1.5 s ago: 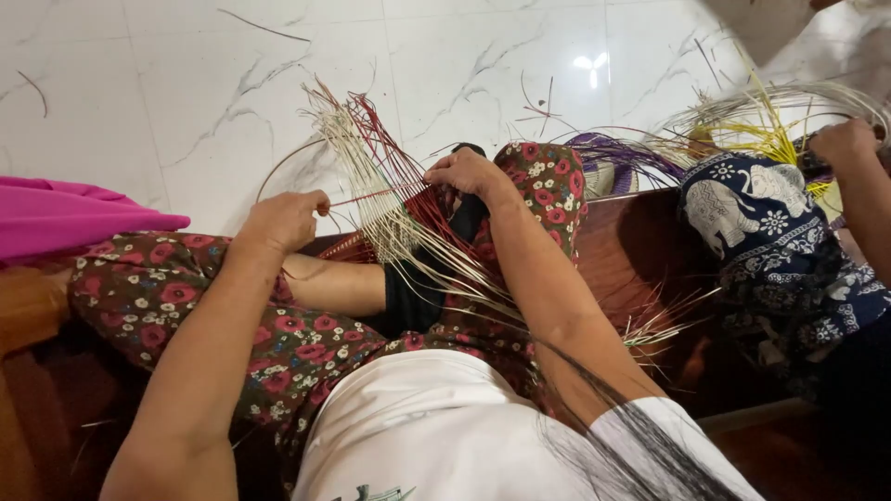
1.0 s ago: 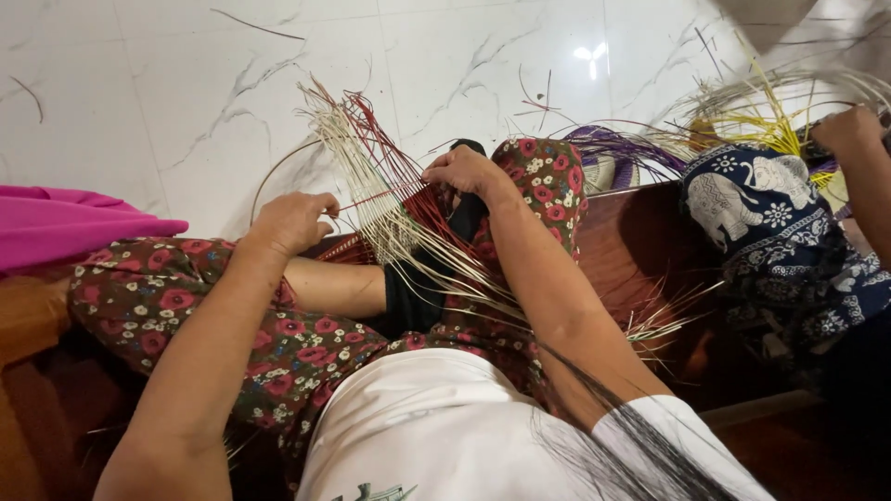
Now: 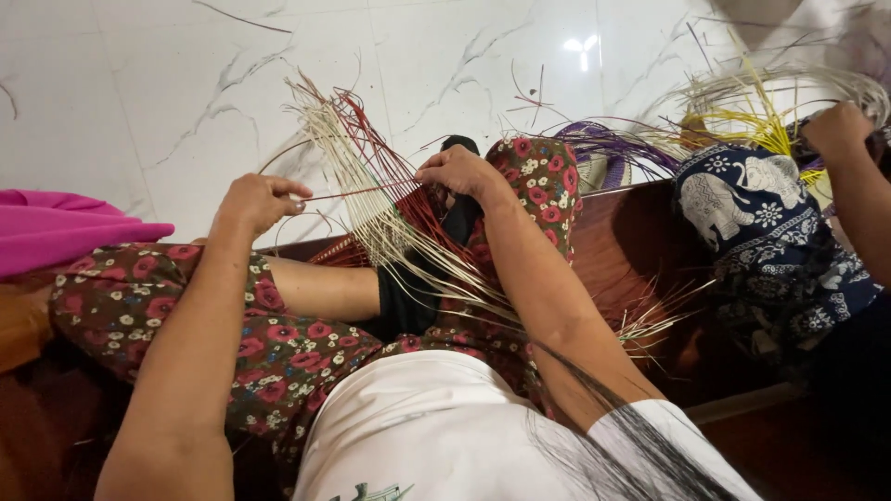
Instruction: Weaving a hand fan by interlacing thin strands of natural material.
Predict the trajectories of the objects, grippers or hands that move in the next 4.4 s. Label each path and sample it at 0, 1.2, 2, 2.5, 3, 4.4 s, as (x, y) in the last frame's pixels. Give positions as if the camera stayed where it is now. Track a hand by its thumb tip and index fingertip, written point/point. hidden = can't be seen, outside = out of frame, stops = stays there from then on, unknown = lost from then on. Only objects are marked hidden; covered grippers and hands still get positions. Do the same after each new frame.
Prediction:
left hand: (304, 210)/(307, 195) (394, 321)/(398, 308) unknown
right hand: (415, 182)/(416, 180) (419, 180)/(420, 177) (422, 180)/(422, 180) (421, 183)/(421, 183) (435, 208)/(408, 168) (391, 144)/(389, 133)

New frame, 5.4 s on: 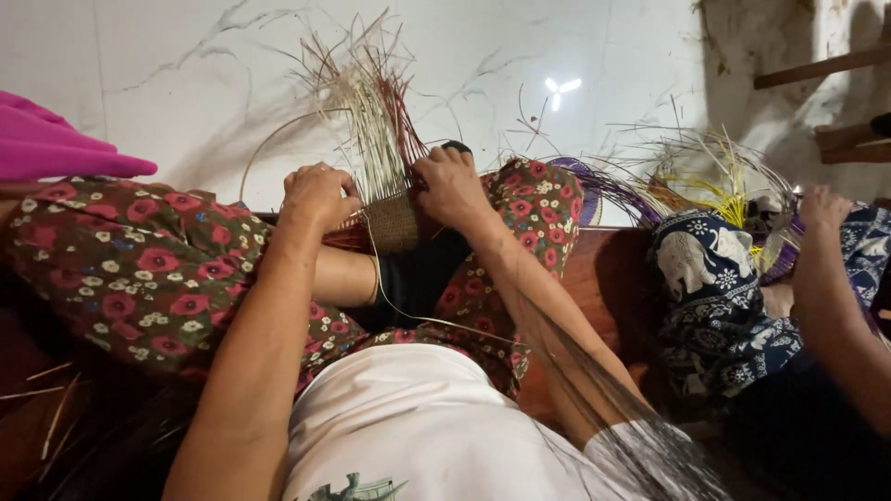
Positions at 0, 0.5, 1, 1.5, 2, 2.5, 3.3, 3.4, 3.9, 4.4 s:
partly woven fan of cream and red strands: (390, 209) (381, 207) (372, 203) (380, 203) (373, 204) (373, 204) (377, 201) stops
left hand: (356, 201)/(353, 200) (351, 197)/(351, 196) (348, 206)/(336, 190) (338, 210)/(344, 201) (347, 203)/(344, 191) (344, 210)/(331, 197) (353, 206)/(341, 195) stops
right hand: (424, 197)/(419, 176) (392, 209)/(391, 191) (362, 208)/(369, 200) (351, 179)/(360, 172) (363, 206)/(381, 189) (369, 218)/(382, 210) (372, 205)/(385, 198) (370, 192)/(384, 187) (379, 201)/(392, 197) (383, 207)/(395, 205)

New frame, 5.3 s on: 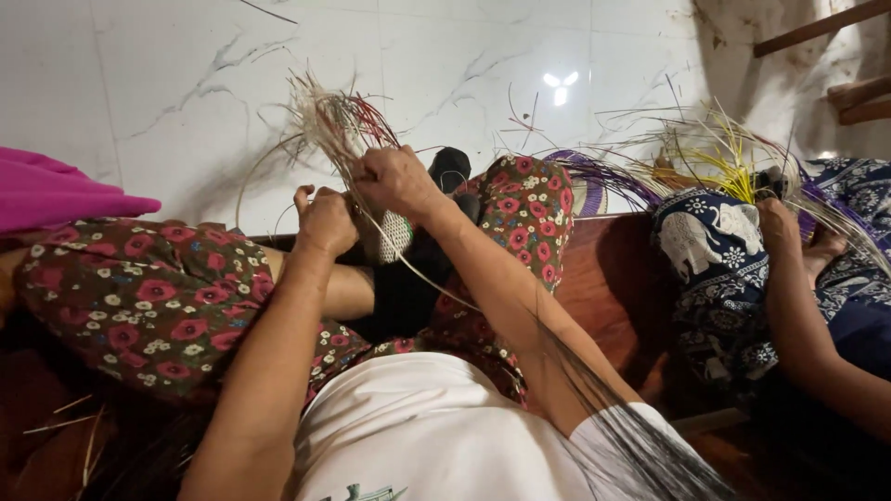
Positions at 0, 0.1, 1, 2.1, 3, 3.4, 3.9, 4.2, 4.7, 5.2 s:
left hand: (344, 220)/(344, 220) (343, 218)/(345, 220) (348, 224)/(346, 220) (355, 218)/(356, 213) (357, 221)/(359, 214) (366, 220)/(366, 213) (355, 217)/(354, 213) (362, 222)/(368, 214) (362, 220)/(363, 219) (369, 212)/(364, 213)
right hand: (355, 191)/(373, 183) (358, 196)/(378, 187) (378, 207)/(388, 203) (384, 217)/(396, 212) (378, 198)/(388, 197) (386, 208)/(397, 205) (391, 213)/(396, 208) (387, 196)/(395, 194) (393, 203)/(405, 197) (399, 214)/(408, 207)

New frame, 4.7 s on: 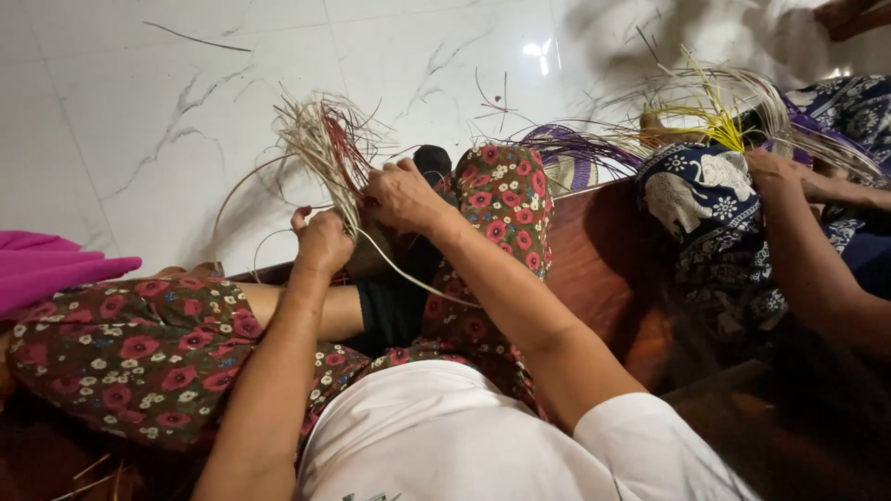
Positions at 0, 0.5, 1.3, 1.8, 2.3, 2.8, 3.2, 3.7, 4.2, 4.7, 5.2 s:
left hand: (341, 236)/(342, 235) (347, 226)/(343, 228) (343, 234)/(350, 230) (342, 230)/(349, 226) (341, 226)/(347, 228) (341, 228)/(342, 227) (348, 222)/(352, 222) stops
right hand: (362, 215)/(374, 206) (370, 225)/(379, 216) (364, 202)/(371, 197) (360, 195)/(364, 191) (372, 216)/(373, 205) (374, 211)/(371, 205) (372, 207)/(372, 202) (379, 197)/(384, 194) (383, 194)/(381, 194) (387, 202)/(390, 199) (383, 202)/(383, 196)

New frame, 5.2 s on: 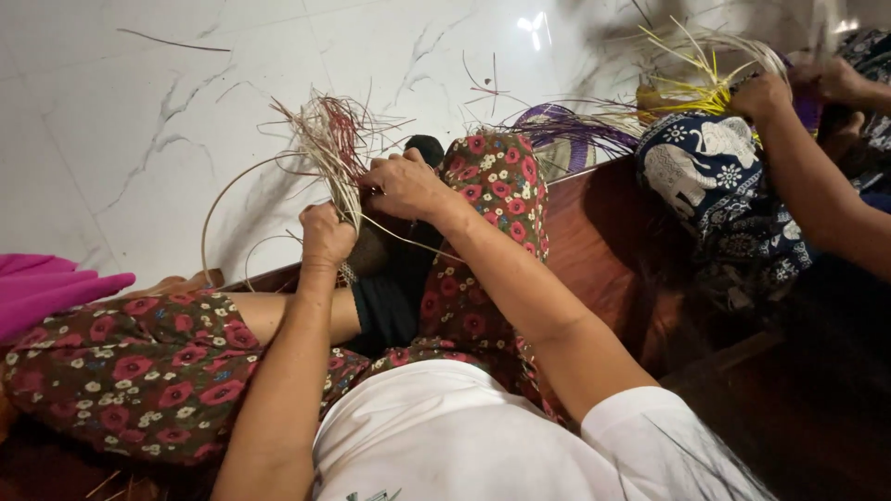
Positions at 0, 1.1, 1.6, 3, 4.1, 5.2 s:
left hand: (343, 225)/(345, 223) (355, 217)/(356, 211) (348, 216)/(355, 211) (351, 220)/(353, 217) (357, 216)/(358, 213) (362, 209)/(362, 210)
right hand: (369, 203)/(369, 197) (380, 207)/(380, 202) (376, 201)/(379, 193) (372, 202)/(376, 198) (381, 185)/(384, 185) (385, 188)/(381, 183)

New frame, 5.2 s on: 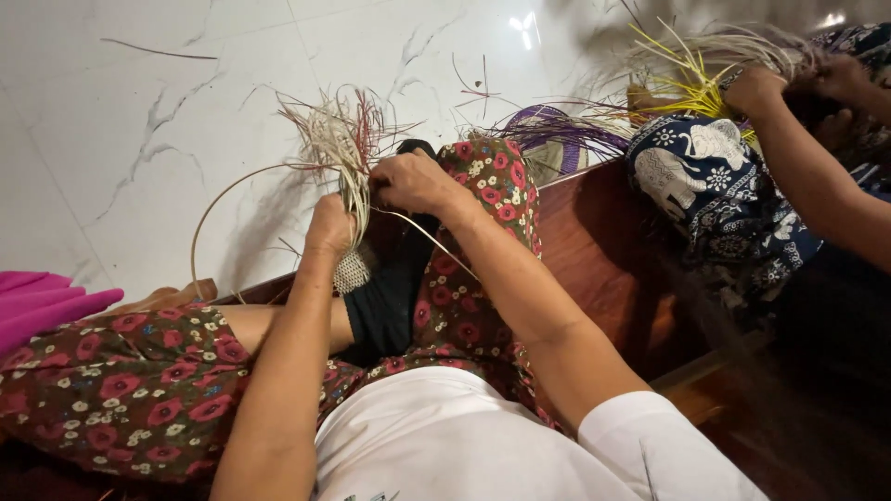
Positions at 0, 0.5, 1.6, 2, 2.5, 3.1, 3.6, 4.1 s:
partly woven fan of cream and red strands: (359, 213) (359, 212) (354, 216) (359, 215) (339, 215) (334, 224) (341, 231) (340, 234)
left hand: (356, 216)/(356, 217) (354, 217)/(349, 218) (361, 214)/(355, 217) (350, 203)/(352, 208) (343, 170)/(311, 154) (317, 164)/(306, 160) (302, 165)/(293, 155) (245, 127)/(241, 115)
right hand: (378, 195)/(374, 191) (376, 192)/(372, 188) (372, 205)/(367, 201) (353, 175)/(344, 170) (312, 228)/(340, 156) (357, 236)/(354, 225) (369, 252)/(370, 242) (396, 284)/(390, 273)

